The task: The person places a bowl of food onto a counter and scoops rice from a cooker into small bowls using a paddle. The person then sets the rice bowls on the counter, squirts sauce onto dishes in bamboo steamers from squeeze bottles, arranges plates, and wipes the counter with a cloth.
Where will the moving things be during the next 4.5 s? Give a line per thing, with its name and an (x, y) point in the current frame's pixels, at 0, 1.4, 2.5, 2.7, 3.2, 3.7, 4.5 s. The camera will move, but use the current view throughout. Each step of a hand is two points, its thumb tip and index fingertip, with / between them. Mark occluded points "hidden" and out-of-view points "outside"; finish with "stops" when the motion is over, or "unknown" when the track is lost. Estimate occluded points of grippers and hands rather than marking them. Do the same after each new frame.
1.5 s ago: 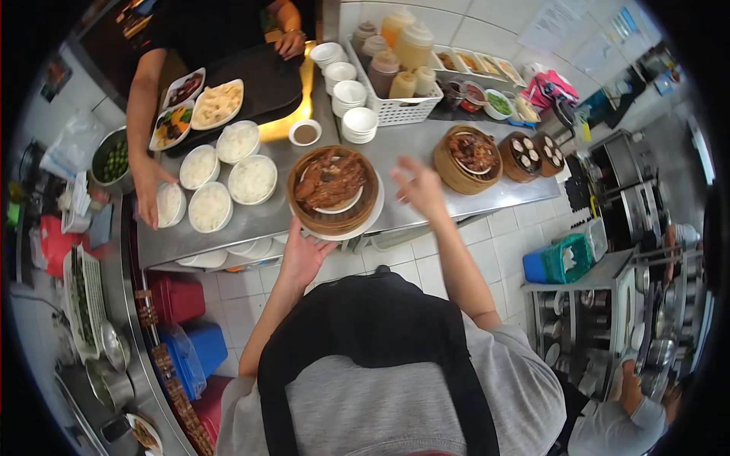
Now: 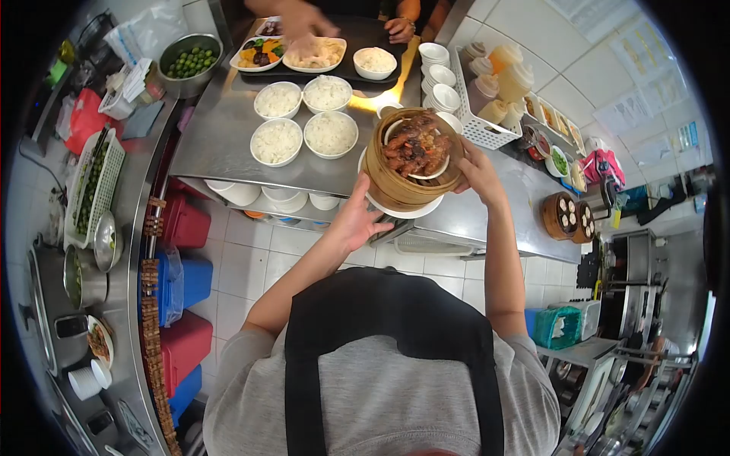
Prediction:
white plate (second): hidden hidden (512, 231) (502, 221) (507, 214) (493, 212) (484, 193)
dark bamboo steamer of dumplings (first): (560, 215) (560, 215) (555, 215) (552, 200) (547, 194) (491, 199) (487, 187)
dark bamboo steamer of dumplings (second): (582, 221) (582, 221) (582, 221) (587, 220) (591, 222) (586, 219) (567, 177)
left hand: (363, 172)/(368, 170) (445, 214)/(450, 217) (501, 206)/(496, 211) (489, 197)/(484, 202) (495, 190)/(492, 195) (470, 186)/(475, 190) (465, 172)/(456, 179)
right hand: (459, 156)/(454, 137) (522, 232)/(521, 231) (571, 228)/(572, 228) (582, 222)/(579, 220) (565, 202)/(565, 205) (591, 212)/(596, 213) (585, 183)/(584, 167)

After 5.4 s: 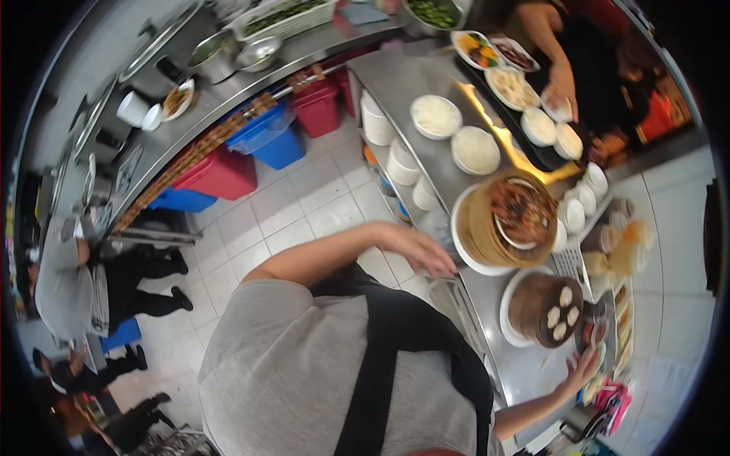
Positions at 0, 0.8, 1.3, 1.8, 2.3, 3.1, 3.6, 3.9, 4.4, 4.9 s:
gray wiping cloth: hidden (135, 161) (183, 149) (283, 149) (309, 162) (298, 158) (339, 164) (275, 132) (286, 105) (310, 84)
left hand: (441, 264)/(454, 265) (132, 165)/(121, 165) (179, 150)/(179, 151) (149, 138)/(156, 140) (155, 121)/(160, 123) (294, 134)/(303, 117) (279, 141)/(291, 130) (267, 99)/(287, 107) (289, 101)/(294, 98) (314, 79)/(316, 82)
right hand: (591, 350)/(597, 345) (475, 78)/(510, 63) (234, 121)/(236, 127) (290, 122)/(278, 129) (319, 137)/(307, 145) (319, 133)/(306, 136) (341, 127)/(349, 141) (261, 70)/(287, 55) unknown

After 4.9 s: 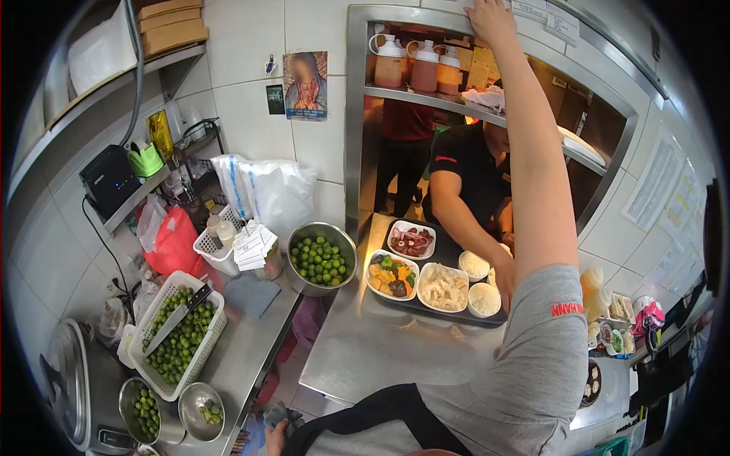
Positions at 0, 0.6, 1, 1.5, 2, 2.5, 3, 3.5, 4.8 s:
white plate (first): (510, 403) (510, 403) (510, 403) (510, 403) (510, 403) (510, 403) (463, 392) (416, 377) (416, 379)
light bamboo steamer of chicken feet (first): (516, 403) (516, 403) (516, 403) (516, 403) (516, 403) (516, 403) (463, 390) (413, 377) (417, 374)
light bamboo steamer of chicken feet (second): (536, 391) (536, 391) (536, 391) (536, 391) (536, 391) (536, 391) (472, 376) (409, 365) (412, 358)
gray wiping cloth: (283, 420) (283, 424) (279, 432) (284, 451) (331, 452) (455, 432) (420, 422) (396, 426) (412, 433)
left hand: (286, 417)/(285, 414) (285, 424)/(283, 417) (275, 425)/(281, 420) (274, 445)/(264, 439) (323, 440)/(328, 442) (480, 396)/(476, 394) (427, 379)/(427, 382) (384, 395)/(387, 386) (401, 410)/(411, 401)
right hand: (469, 8)/outside (472, 15)/(476, 0) outside outside (627, 307)/(644, 288) (541, 421)/(543, 411) (489, 404)/(491, 384) (587, 398)/(593, 390) (507, 394)/(513, 384)

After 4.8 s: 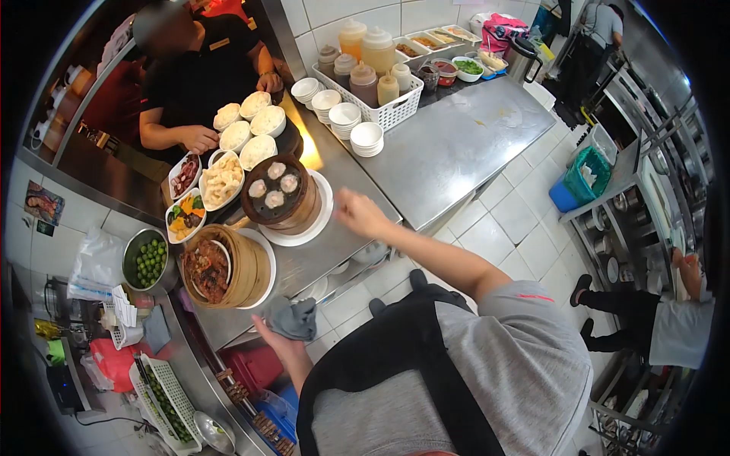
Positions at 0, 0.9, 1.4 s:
gray wiping cloth: (292, 318) (482, 127) (536, 108)
left hand: (252, 312)/(265, 294) (408, 146)/(392, 142) (428, 128)/(414, 130)
right hand: (337, 211)/(336, 196) (454, 130)/(449, 112) (523, 89)/(527, 84)

